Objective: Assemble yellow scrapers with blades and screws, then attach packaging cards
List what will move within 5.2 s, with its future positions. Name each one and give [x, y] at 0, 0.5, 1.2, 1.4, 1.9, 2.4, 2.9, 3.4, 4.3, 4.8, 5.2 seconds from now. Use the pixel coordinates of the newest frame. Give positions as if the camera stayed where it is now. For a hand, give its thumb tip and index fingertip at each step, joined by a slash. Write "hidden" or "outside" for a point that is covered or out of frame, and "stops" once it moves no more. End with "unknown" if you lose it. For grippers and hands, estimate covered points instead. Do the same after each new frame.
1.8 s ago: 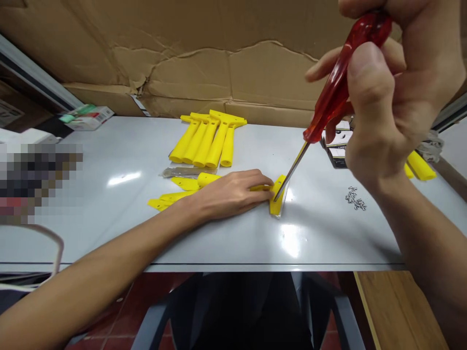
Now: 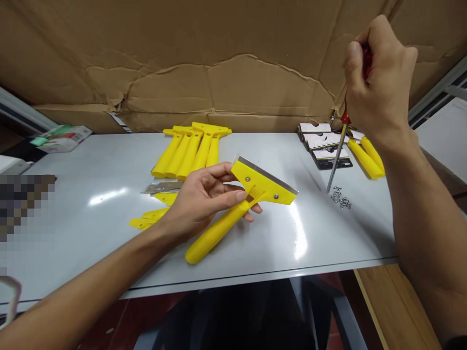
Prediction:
red-handled screwdriver: [345, 124] [346, 122] [345, 123] [345, 123] [345, 122] [343, 124] [341, 125] [340, 127] [338, 127] [349, 122] [357, 121]
yellow scraper with blade: [239, 208] [238, 210] [234, 209] [235, 209] [232, 212] [229, 215] [228, 215] [225, 212] [216, 206] [222, 194] [228, 194]
left hand: [256, 193]/[254, 181] [258, 196]/[251, 185] [253, 184]/[248, 183] [253, 184]/[248, 184] unknown
right hand: [357, 44]/[359, 61] [358, 48]/[360, 62] [357, 50]/[360, 61] [357, 49]/[360, 60] [355, 47]/[355, 63] [355, 43]/[360, 58] [351, 44]/[356, 58] [350, 45]/[355, 60] [348, 45]/[338, 60] [360, 54]/[355, 66] [364, 57]/[366, 68]

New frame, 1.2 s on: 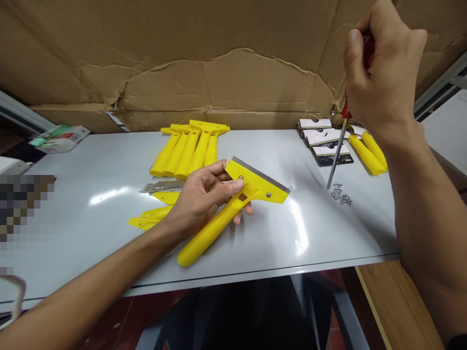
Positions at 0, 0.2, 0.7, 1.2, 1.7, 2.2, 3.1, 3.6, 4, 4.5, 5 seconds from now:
red-handled screwdriver: [345, 119] [345, 119] [345, 118] [344, 120] [341, 121] [340, 123] [338, 124] [350, 118] [358, 117] [355, 117] [365, 110]
yellow scraper with blade: [232, 208] [233, 208] [230, 211] [228, 214] [227, 214] [223, 211] [214, 205] [218, 194] [225, 193] [231, 197] [233, 203]
right hand: [357, 41]/[361, 54] [357, 40]/[360, 53] [355, 38]/[355, 56] [355, 34]/[361, 50] [351, 35]/[357, 50] [350, 36]/[356, 53] [348, 36]/[337, 53] [361, 47]/[355, 60] [365, 50]/[367, 62] [355, 56]/[361, 70] [379, 34]/[379, 51]

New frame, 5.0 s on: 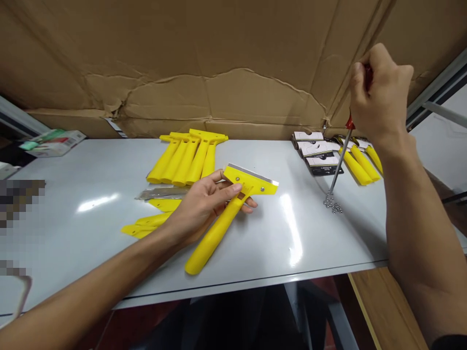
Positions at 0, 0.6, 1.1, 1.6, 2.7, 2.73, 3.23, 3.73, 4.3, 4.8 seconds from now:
red-handled screwdriver: [350, 128] [346, 129] [352, 127] [360, 129] [310, 134] [310, 134] [325, 125] [342, 119] [323, 136] [324, 135]
yellow scraper with blade: [231, 211] [231, 219] [231, 223] [230, 226] [225, 236] [225, 236] [225, 236] [215, 204] [204, 205] [203, 204]
left hand: [250, 187]/[245, 184] [254, 195]/[248, 196] [257, 198]/[250, 200] [257, 200]/[250, 202] [265, 215]/[255, 212] [265, 215]/[254, 212] [263, 208]/[253, 212] [241, 212]/[253, 212] [235, 222]/[255, 222] [242, 213]/[248, 211]
right hand: [358, 69]/[359, 82] [350, 72]/[355, 85] [366, 64]/[361, 80] [372, 80]/[370, 82] [351, 59]/[336, 85] [352, 58]/[337, 85] [399, 31]/[373, 78] [444, 27]/[391, 71] [417, 15]/[382, 71] [413, 20]/[387, 55]

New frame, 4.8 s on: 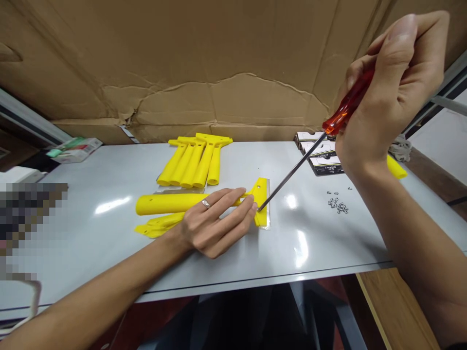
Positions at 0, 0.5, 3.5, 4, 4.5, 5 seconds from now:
red-handled screwdriver: [326, 133] [332, 129] hidden [241, 158] [260, 157] [266, 151]
yellow scraper with blade: [209, 203] hidden [237, 200] stops
right hand: [414, 14]/[388, 50] [422, 15]/[398, 48] unknown

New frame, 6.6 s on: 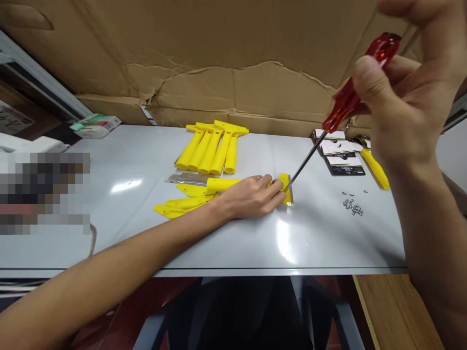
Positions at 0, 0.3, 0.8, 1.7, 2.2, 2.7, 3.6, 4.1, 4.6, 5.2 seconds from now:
red-handled screwdriver: hidden [351, 131] [326, 158] [294, 192] stops
yellow scraper with blade: [251, 188] [242, 174] [232, 170] [236, 173] [225, 153] [225, 131] [245, 127] [236, 116] [259, 132] [263, 134]
black and white packaging card: [345, 165] [345, 165] [345, 165] [345, 165] [351, 166] [356, 150] [301, 173] [322, 160] [321, 158] [321, 156]
left hand: [279, 192]/[274, 196] [269, 176]/[272, 179] [262, 172]/[265, 170] [265, 176]/[269, 173] [255, 151]/[254, 144] [207, 92]/[201, 107] [218, 109]/[205, 126] [211, 102]/[193, 118] [238, 116]/[214, 130] [248, 129]/[220, 141]
right hand: [378, 58]/[376, 23] [357, 98]/[359, 93] unknown

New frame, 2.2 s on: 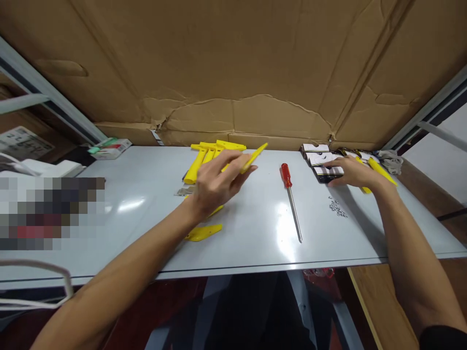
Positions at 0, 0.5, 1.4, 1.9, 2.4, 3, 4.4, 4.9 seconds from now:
yellow scraper with blade: [230, 170] [227, 153] [243, 149] [236, 141] [254, 153] [258, 155] [285, 187] [382, 151]
black and white packaging card: [330, 174] [328, 163] [285, 183] [299, 173] [298, 172] [298, 170] [279, 182] [374, 140]
left hand: [252, 167]/[251, 163] [215, 127]/[209, 136] [223, 138]/[212, 150] [218, 133]/[203, 145] [239, 144]/[220, 154] [246, 153]/[225, 161] [277, 182]/[263, 163] [264, 172]/[255, 162]
right hand: [329, 183]/[323, 166] [331, 162]/[332, 159] [305, 177]/[294, 170] [307, 185]/[300, 163] [313, 167]/[301, 177] [303, 182]/[301, 176] [291, 198]/[274, 182] [376, 150]/[376, 141]

